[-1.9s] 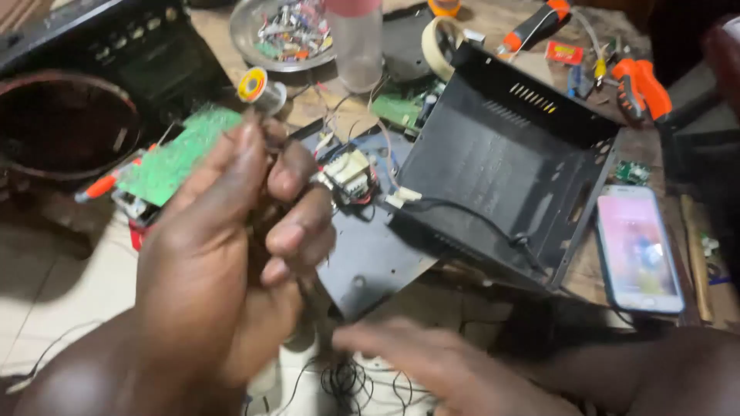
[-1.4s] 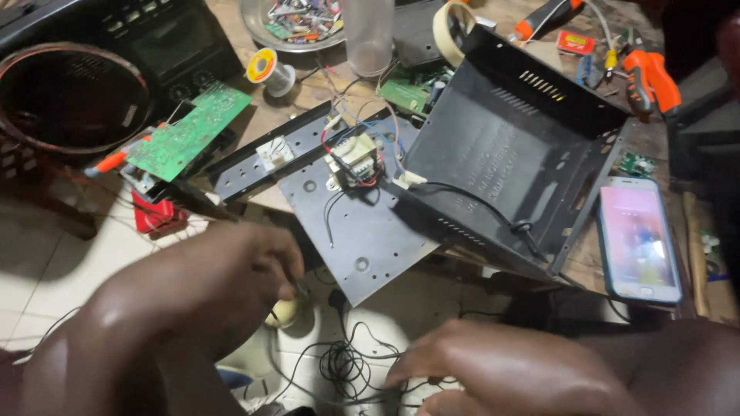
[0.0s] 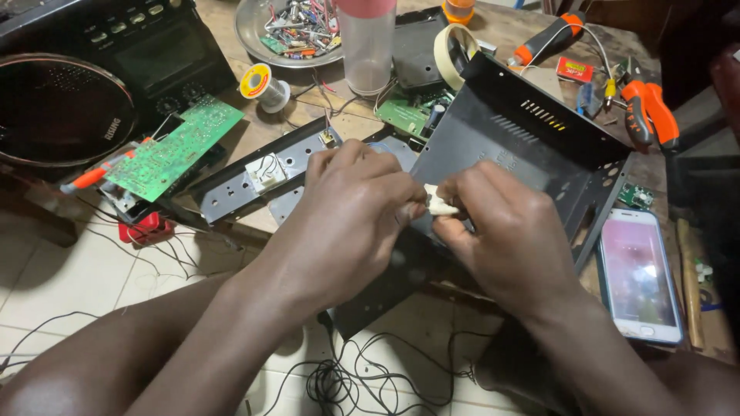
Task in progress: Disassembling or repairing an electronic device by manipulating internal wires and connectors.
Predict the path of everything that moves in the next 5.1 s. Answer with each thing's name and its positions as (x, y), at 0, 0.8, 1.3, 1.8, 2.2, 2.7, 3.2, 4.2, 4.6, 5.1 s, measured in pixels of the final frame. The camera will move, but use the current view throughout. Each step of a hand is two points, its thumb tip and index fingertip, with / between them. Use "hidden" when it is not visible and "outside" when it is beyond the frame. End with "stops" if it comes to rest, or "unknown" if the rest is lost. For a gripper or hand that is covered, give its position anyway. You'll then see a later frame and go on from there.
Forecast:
strip of cream masking tape: (438, 202) (437, 192) (446, 186) (440, 196) (440, 181) (430, 212) (433, 196) (436, 194) (429, 185) (447, 176)
black power cord with blue and brown wires: (460, 213) (442, 209) hidden hidden hidden (443, 196) (449, 198) (442, 205) (413, 184) (434, 157)
left hand: (408, 212)/(412, 216) (421, 223)/(432, 211) (431, 218)/(421, 221) (407, 206)/(410, 207) (416, 196)/(429, 194) (415, 202)/(408, 214) (416, 182)/(423, 213) (418, 212)/(421, 184) (412, 197)/(413, 174) (450, 209)/(445, 197)
right hand: (444, 221)/(449, 201) (451, 218)/(452, 160) (451, 209)/(471, 153) (441, 224)/(468, 178) (453, 215)/(488, 145) (458, 209)/(446, 190) (460, 210)/(444, 188) (447, 221)/(447, 194) (450, 204)/(445, 200) (464, 191)/(466, 177)

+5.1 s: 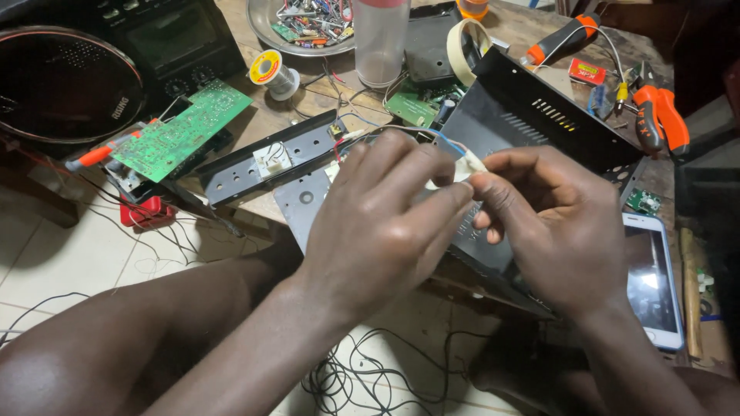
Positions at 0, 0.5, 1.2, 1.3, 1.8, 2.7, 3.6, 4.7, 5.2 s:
strip of cream masking tape: (466, 169) (447, 155) (422, 207) (415, 209) (416, 208) (438, 179) (463, 177) (499, 130) (512, 129)
black power cord with blue and brown wires: (456, 148) (445, 195) (439, 184) (427, 169) (456, 194) (450, 195) (442, 174) (463, 202) (472, 202)
left hand: (468, 203)/(463, 190) (425, 184)/(413, 153) (415, 177)/(407, 150) (430, 175)/(416, 140) (424, 190)/(421, 126) (419, 190)/(421, 168) (427, 174)/(438, 164) (443, 175)/(439, 168) (442, 178)/(452, 150)
right hand: (480, 187)/(483, 172) (463, 199)/(467, 176) (446, 259)/(429, 226) (438, 261)/(417, 231) (473, 226)/(483, 184) (468, 184)/(450, 233) (492, 213)/(470, 198) (526, 153)/(512, 147) (531, 147)/(520, 146)

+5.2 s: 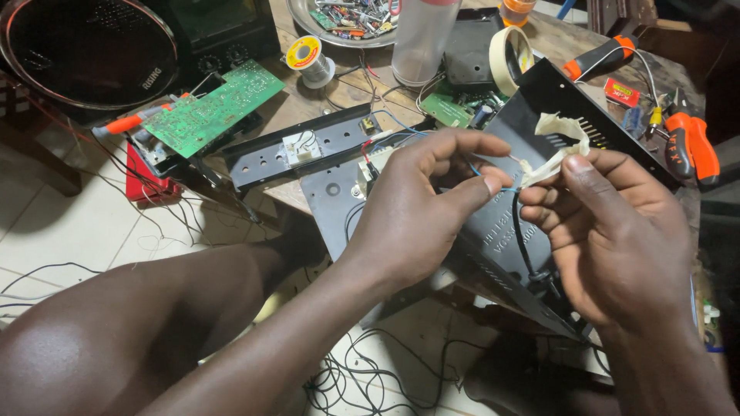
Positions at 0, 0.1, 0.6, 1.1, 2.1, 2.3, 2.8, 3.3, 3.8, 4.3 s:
strip of cream masking tape: (563, 144) (562, 142) (500, 166) (502, 198) (499, 139) (503, 141) (502, 163) (503, 160) (575, 178) (498, 238)
black power cord with blue and brown wires: (517, 214) (514, 214) (510, 199) (524, 233) (515, 213) (528, 224) (500, 192) (519, 218) (513, 206) (524, 231)
left hand: (494, 187)/(505, 159) (492, 188)/(511, 163) (475, 134)/(505, 168) (509, 172)/(514, 176) (512, 191)/(502, 207) (499, 183)/(508, 194) (483, 164)/(483, 186) (494, 182)/(495, 194) (483, 166)/(482, 196) (499, 168)/(497, 187)
right hand: (582, 165)/(569, 163) (578, 165)/(567, 163) (523, 210)/(529, 167) (517, 188)/(537, 166) (519, 204)/(509, 163) (519, 199)/(535, 151) (520, 209)/(560, 145) (513, 196)/(542, 151) (544, 196)/(597, 121) (528, 206)/(529, 173)

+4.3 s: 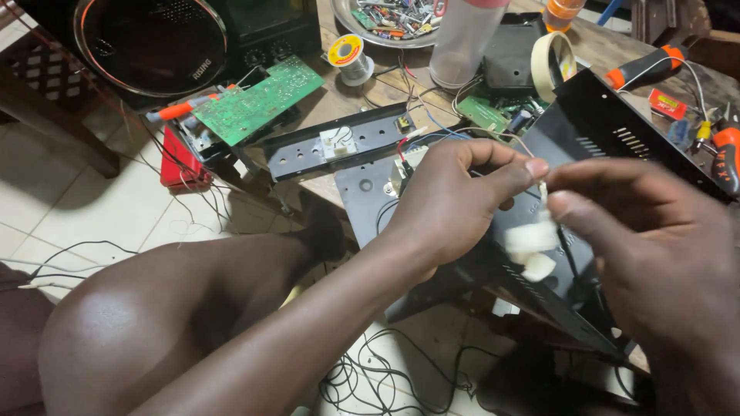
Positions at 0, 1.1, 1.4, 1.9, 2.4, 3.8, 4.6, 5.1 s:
strip of cream masking tape: (532, 240) (538, 185) (505, 174) (531, 168) (565, 178) (560, 194) stops
black power cord with blue and brown wires: (560, 235) (579, 232) (531, 211) (518, 210) (541, 211) (544, 193) stops
left hand: (538, 170)/(534, 189) (544, 200)/(540, 210) (512, 190)/(524, 179) (510, 169)/(508, 152) (532, 187)/(519, 158) outside outside outside
right hand: (563, 210)/(567, 178) (575, 195)/(577, 192) (552, 227)/(531, 206) (543, 213)/(540, 193) (569, 197)/(576, 195) (581, 210)/(571, 190) (572, 211)/(564, 194) (573, 212)/(566, 194)

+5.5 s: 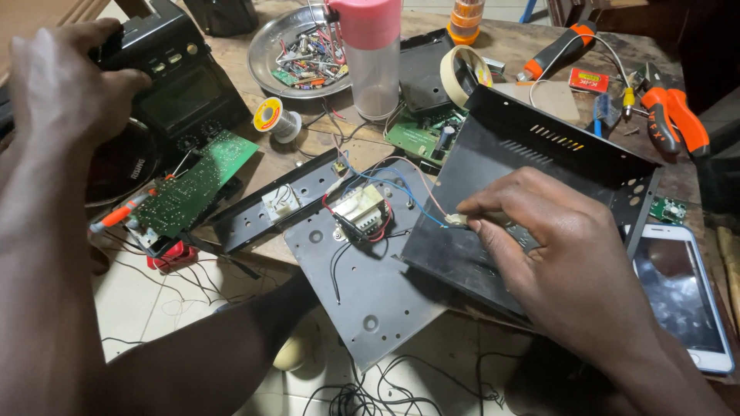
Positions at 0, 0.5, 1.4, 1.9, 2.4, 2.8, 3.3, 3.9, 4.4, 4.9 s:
strip of cream masking tape: (458, 218) (459, 220) (458, 214) (461, 217) (455, 222) (457, 223) (476, 218) (487, 222) (481, 248) (466, 248)
black power cord with blue and brown wires: (444, 221) (444, 221) (445, 215) (447, 217) (442, 222) (442, 225) (443, 221) (456, 211) (446, 200) (436, 195)
left hand: (128, 82)/(110, 24) (164, 82)/(119, 29) (185, 53)/(127, 36) (148, 75)/(113, 27) (111, 100)/(76, 47) (112, 95)/(88, 47) (188, 80)/(189, 72) (460, 245)/(463, 219) (451, 222)/(456, 234) (435, 211)/(448, 217)
right hand: (478, 233)/(468, 221) (481, 233)/(467, 221) (481, 229)/(468, 214) (485, 232)/(471, 217) (482, 238)/(468, 223) (481, 238)/(467, 224) (475, 230)/(463, 214) (485, 238)/(474, 218) (471, 272)/(460, 237) (463, 284)/(450, 235)

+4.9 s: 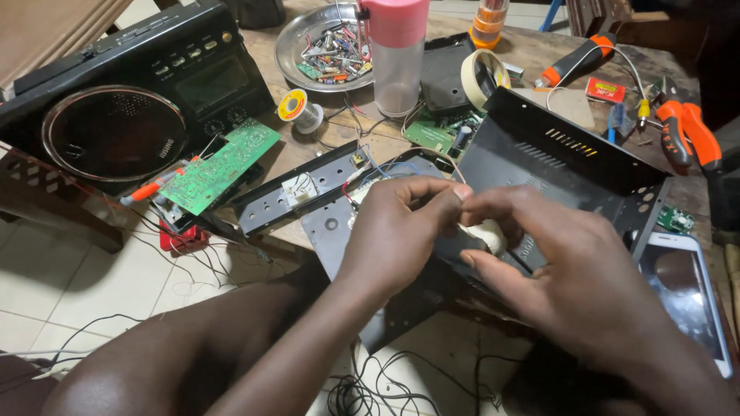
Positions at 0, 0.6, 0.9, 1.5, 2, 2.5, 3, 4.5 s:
strip of cream masking tape: (486, 236) (448, 219) (447, 219) (454, 212) (472, 214) (460, 231) (477, 211) (485, 228)
black power cord with blue and brown wires: (460, 185) (471, 225) (469, 211) (469, 233) (471, 202) (460, 232) (466, 221) (481, 202)
left hand: (459, 200)/(469, 208) (449, 219)/(462, 206) (460, 229)/(458, 227) (461, 215)/(441, 207) (473, 221)/(472, 224) (450, 212)/(457, 218) (454, 197)/(457, 212) (461, 202)/(443, 221)
right hand: (480, 269)/(472, 222) (490, 231)/(496, 202) (485, 241)/(475, 220) (488, 234)/(468, 200) (490, 222)/(490, 222) (480, 251)/(479, 245) (487, 235)/(483, 203) (499, 228)/(481, 193)

